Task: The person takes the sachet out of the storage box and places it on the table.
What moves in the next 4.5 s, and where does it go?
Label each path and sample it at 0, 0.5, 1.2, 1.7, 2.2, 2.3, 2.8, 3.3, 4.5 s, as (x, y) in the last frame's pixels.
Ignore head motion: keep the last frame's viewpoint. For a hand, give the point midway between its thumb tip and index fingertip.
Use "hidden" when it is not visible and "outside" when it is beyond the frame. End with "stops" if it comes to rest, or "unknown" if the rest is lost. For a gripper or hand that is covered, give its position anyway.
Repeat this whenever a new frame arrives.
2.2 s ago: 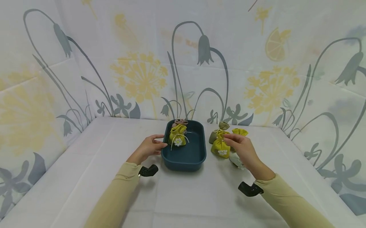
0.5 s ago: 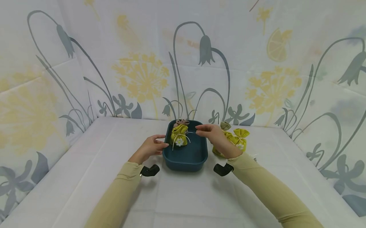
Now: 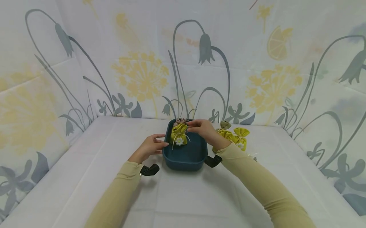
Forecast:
yellow sachet with white flower: (179, 136) (179, 136) (178, 141) (180, 146) (184, 144) (185, 143) (195, 140) (211, 145) (228, 158)
right hand: (189, 127) (186, 125) (182, 131) (186, 133) (192, 131) (193, 130) (205, 126) (220, 131) (236, 144)

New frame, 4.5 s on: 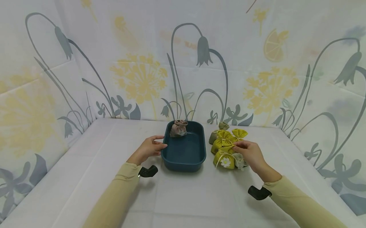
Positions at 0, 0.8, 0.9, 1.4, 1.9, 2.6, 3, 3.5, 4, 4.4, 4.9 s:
yellow sachet with white flower: (225, 158) (219, 164) stops
right hand: (234, 145) (234, 141) (234, 141) (227, 138) (217, 136) (205, 129) (198, 126) (190, 123) (187, 122) (183, 122) (184, 125)

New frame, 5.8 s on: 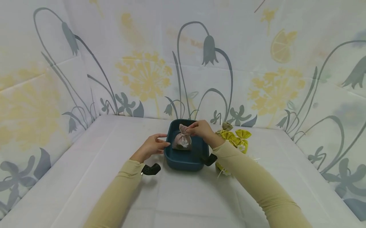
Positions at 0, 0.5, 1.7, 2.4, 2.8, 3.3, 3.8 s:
dusty pink sachet: (182, 139) (186, 145) (221, 145) (253, 144) (260, 145) (263, 150) (262, 152)
right hand: (189, 130) (194, 135) (234, 134) (264, 133) (271, 135) (272, 140) (270, 144)

